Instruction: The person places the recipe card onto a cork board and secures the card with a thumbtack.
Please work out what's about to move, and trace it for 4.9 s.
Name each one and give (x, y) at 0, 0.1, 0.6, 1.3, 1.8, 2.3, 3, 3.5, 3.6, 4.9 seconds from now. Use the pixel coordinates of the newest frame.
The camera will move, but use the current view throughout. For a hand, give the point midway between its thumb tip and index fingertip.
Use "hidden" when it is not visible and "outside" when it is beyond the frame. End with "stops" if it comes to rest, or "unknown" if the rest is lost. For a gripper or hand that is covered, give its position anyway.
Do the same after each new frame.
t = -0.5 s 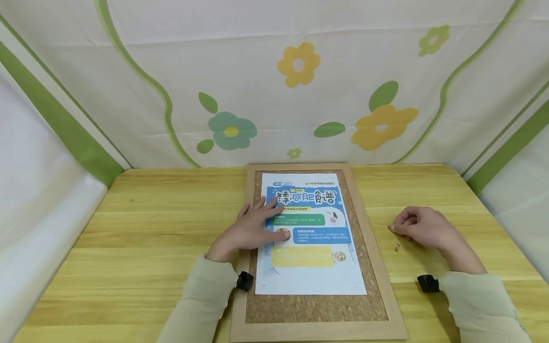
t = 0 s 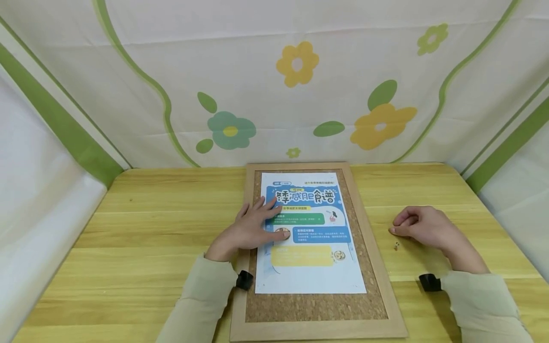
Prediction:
small metal thumbtack: (391, 230) (391, 230) (393, 229) (393, 229) (392, 226) (389, 223) (386, 221) (388, 219) (388, 218) (386, 209)
right hand: (396, 229) (396, 230) (396, 232) (399, 231) (398, 230) (394, 225) (389, 223) (391, 221) (390, 220) (389, 213)

